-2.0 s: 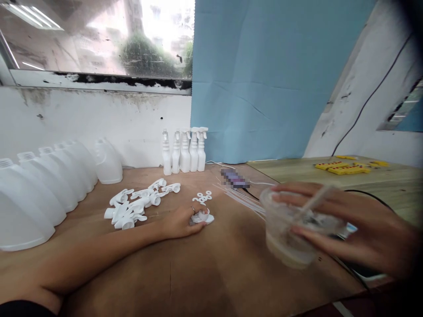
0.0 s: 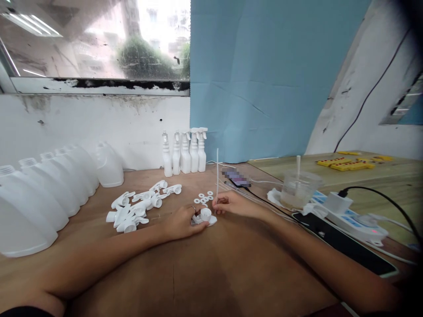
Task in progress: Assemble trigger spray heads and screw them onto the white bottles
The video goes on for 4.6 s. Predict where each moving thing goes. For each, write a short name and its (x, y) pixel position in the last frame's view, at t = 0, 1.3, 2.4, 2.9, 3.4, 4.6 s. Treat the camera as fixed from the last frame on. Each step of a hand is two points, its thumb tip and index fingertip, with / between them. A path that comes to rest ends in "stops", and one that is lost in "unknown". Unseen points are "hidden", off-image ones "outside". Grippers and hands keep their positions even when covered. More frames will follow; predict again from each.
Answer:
white trigger spray head: (206, 217) (205, 217) (209, 235) (208, 235) (225, 198) (255, 171)
thin translucent dip tube: (217, 176) (224, 167) (206, 184) (207, 196) (204, 179) (222, 165)
white plastic bottle: (109, 167) (109, 167) (109, 167) (112, 167) hidden (166, 167)
left hand: (208, 224)/(208, 214) (208, 224)/(208, 215) (181, 174)/(179, 169) (119, 148)/(91, 146) unknown
right hand: (211, 205)/(214, 206) (205, 204)/(208, 208) (205, 209)/(210, 215) (208, 231)/(208, 221) (223, 207)/(216, 194) (256, 170)/(251, 166)

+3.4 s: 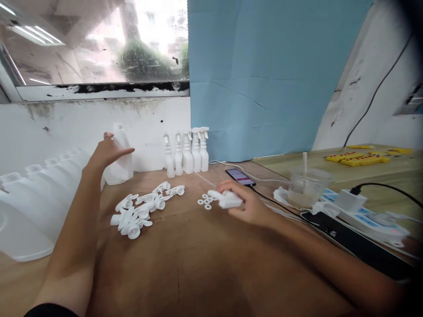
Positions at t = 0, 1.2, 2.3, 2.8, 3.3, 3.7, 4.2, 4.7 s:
white trigger spray head: (228, 200) (260, 170) (236, 184) (236, 189) (236, 190) (235, 190) (238, 190) (250, 183)
thin translucent dip tube: (206, 180) (224, 165) hidden hidden hidden hidden hidden hidden
white plastic bottle: hidden (166, 170) (185, 191) (188, 194) (187, 195) (186, 195) (188, 195) (196, 208)
right hand: (227, 208)/(219, 196) (260, 169)/(254, 166) (224, 192)/(226, 181) (224, 189)/(225, 182) (224, 188)/(226, 182) (223, 190)/(225, 183) (224, 188)/(229, 186) (234, 198)/(223, 180)

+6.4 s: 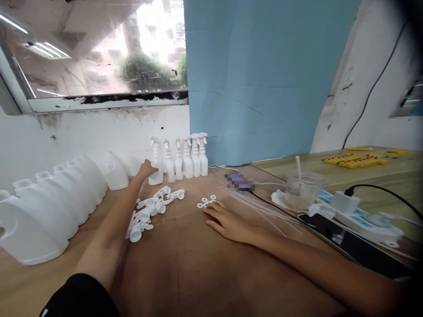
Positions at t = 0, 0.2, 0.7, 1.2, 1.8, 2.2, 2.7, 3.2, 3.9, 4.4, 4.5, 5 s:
white trigger spray head: (176, 195) (176, 195) (176, 195) (176, 195) (182, 196) (188, 201) (203, 225) (200, 227) (199, 229) (203, 229) stops
small white ring gasket: hidden hidden hidden hidden (206, 225) (206, 217) (206, 211) (201, 221) hidden hidden hidden hidden
left hand: (157, 169)/(151, 163) (160, 168)/(153, 163) (166, 169)/(159, 166) (168, 177)/(162, 171) (180, 201)/(187, 199) (188, 206)/(195, 199) (204, 230)/(207, 220) (204, 235)/(202, 215) (202, 237)/(200, 233) (203, 235)/(205, 224) stops
right hand: (207, 222)/(202, 213) (207, 222)/(202, 213) (208, 222)/(202, 213) (208, 222)/(202, 215) (208, 227)/(200, 227) (209, 217)/(205, 219) (212, 213)/(205, 213) (207, 231)/(202, 223) (204, 232)/(207, 231) (234, 193)/(238, 198) (242, 196)/(249, 200) (251, 205)/(253, 207)

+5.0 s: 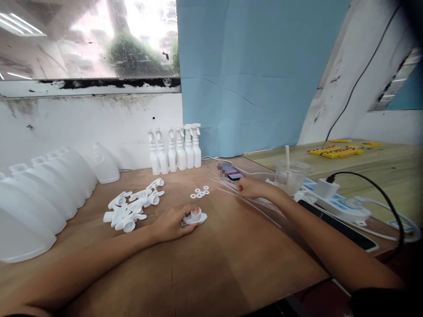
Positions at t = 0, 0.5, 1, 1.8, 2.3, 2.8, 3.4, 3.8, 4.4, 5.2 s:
white trigger spray head: (196, 217) (196, 217) (197, 217) (196, 217) (195, 218) (200, 235) (200, 236) (218, 192) (257, 157) (258, 158)
thin translucent dip tube: (241, 193) (219, 176) (218, 168) (205, 166) (194, 178) (203, 197) (203, 202) (202, 173) (220, 150) (220, 153)
white plastic bottle: (105, 165) (105, 165) (105, 165) (105, 165) (105, 165) (105, 165) (106, 164) (107, 128) (155, 155) (159, 157)
left hand: (195, 224)/(197, 213) (195, 225)/(197, 207) (195, 225)/(200, 207) (196, 224)/(199, 208) (196, 224)/(195, 215) (147, 155)/(144, 147) (120, 168)/(111, 157) (126, 145)/(110, 123) (147, 166)/(159, 144) (151, 169)/(159, 145)
right hand: (242, 194)/(243, 196) (218, 177)/(221, 177) (210, 184)/(211, 184) (196, 205)/(199, 209) (192, 207)/(199, 213) (196, 214)/(208, 219) (200, 254)/(187, 225) (218, 198)/(206, 182) (263, 153)/(255, 147) (264, 152)/(254, 149)

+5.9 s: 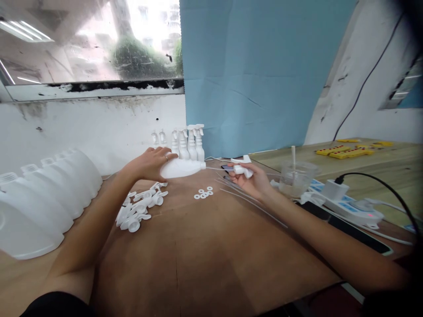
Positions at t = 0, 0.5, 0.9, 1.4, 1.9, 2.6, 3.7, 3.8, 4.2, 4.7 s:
white trigger spray head: (243, 167) (230, 174) (229, 175) (231, 179) (233, 180) (232, 180) (235, 170) (236, 165) (244, 171) (238, 155)
white plastic bottle: (173, 168) (183, 180) (185, 183) (187, 184) (188, 186) (189, 187) (191, 186) (193, 186) (199, 193) (195, 199)
left hand: (168, 180)/(178, 157) (177, 194)/(189, 171) (179, 197)/(192, 173) (179, 197)/(193, 173) (179, 199)/(195, 175) (181, 201)/(194, 177) (185, 204)/(200, 174) (189, 207)/(201, 175) (196, 216)/(205, 183) (194, 192)/(205, 181)
right hand: (240, 164)/(235, 162) (224, 173)/(223, 171) (221, 186)/(222, 176) (221, 179)/(224, 177) (223, 180)/(227, 174) (222, 181)/(225, 174) (231, 177)/(226, 172) (232, 184)/(224, 174) (228, 183)/(224, 169) (234, 172)/(225, 162)

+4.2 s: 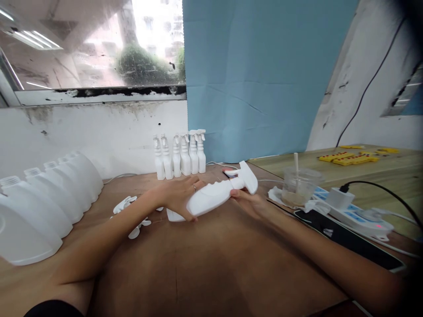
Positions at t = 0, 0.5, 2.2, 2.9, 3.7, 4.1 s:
white trigger spray head: (246, 178) (240, 162) (145, 141) stops
white plastic bottle: (200, 200) (196, 206) (151, 167) stops
white trigger spray head: (156, 206) (156, 206) (156, 206) (194, 217) (198, 226) (197, 222)
left hand: (196, 223)/(206, 189) (195, 199)/(206, 187) (162, 196)/(157, 195) (195, 225)/(199, 215) (198, 226)/(202, 222) (200, 228)/(202, 216)
right hand: (230, 189)/(225, 175) (235, 179)/(227, 168) (205, 224)/(196, 226) (205, 219)/(203, 220) (207, 220)/(200, 221) (205, 227)/(201, 223)

